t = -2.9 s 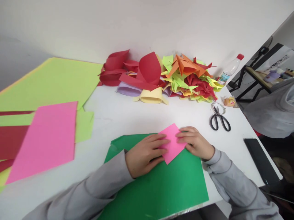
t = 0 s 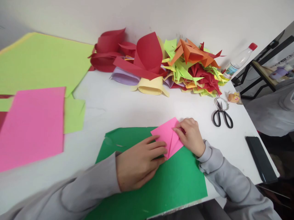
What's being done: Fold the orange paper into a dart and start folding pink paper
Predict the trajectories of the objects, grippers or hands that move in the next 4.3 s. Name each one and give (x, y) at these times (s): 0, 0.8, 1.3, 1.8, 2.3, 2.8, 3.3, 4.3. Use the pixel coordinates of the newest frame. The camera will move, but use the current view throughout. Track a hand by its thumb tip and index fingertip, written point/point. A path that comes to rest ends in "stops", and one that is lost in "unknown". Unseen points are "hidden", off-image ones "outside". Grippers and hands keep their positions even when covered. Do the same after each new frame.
left hand: (159, 166)/(169, 164) (157, 165)/(169, 166) (157, 165)/(169, 166) (158, 168)/(169, 167) (157, 182)/(168, 173) (156, 158)/(173, 156) (162, 160)/(175, 156) (174, 150)/(175, 150)

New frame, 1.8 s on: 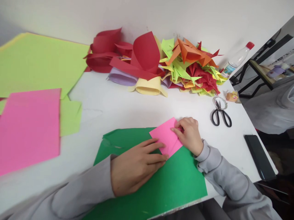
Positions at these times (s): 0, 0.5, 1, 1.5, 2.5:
left hand: (157, 168)/(168, 168) (157, 183)/(167, 173) (155, 159)/(173, 156) (161, 161)/(174, 156) (173, 150)/(174, 150)

